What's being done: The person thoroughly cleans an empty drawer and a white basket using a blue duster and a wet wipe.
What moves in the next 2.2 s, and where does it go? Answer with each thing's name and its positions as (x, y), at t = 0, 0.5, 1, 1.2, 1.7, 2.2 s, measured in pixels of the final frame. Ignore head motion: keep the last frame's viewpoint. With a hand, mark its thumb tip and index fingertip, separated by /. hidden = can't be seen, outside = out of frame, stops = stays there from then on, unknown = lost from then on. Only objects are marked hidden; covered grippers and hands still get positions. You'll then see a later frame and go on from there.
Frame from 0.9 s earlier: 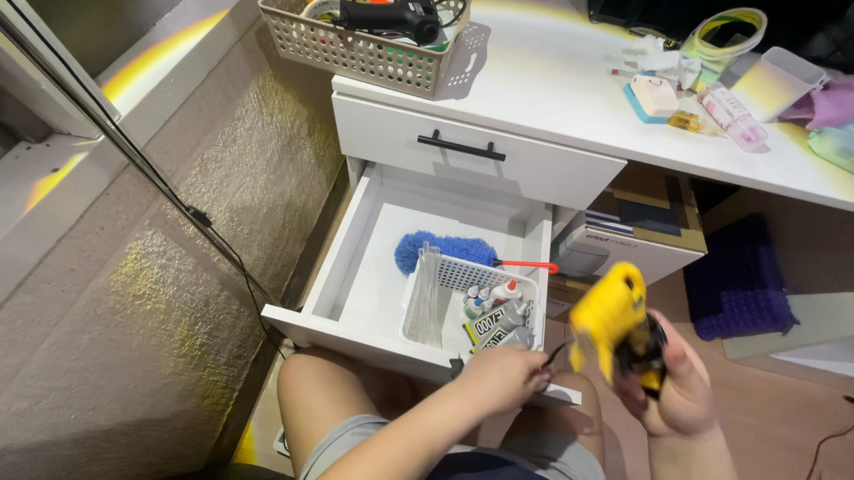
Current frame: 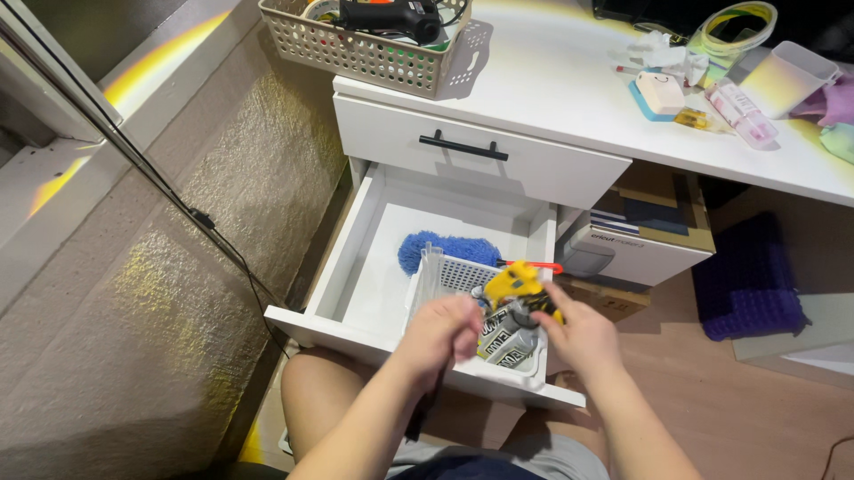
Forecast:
yellow glue gun with black cord: (523, 291) (495, 409) (533, 317) (575, 286) (627, 261) (531, 314)
left hand: (473, 303)/(480, 328) (476, 262)/(500, 257) (513, 328)/(526, 315) (467, 307)/(498, 303) (501, 395)/(491, 404) (513, 363)/(552, 333)
right hand: (534, 316)/(544, 281) (548, 420)/(509, 379) (580, 341)/(556, 310) (610, 315)/(584, 307) (652, 302)/(653, 268) (549, 353)/(558, 311)

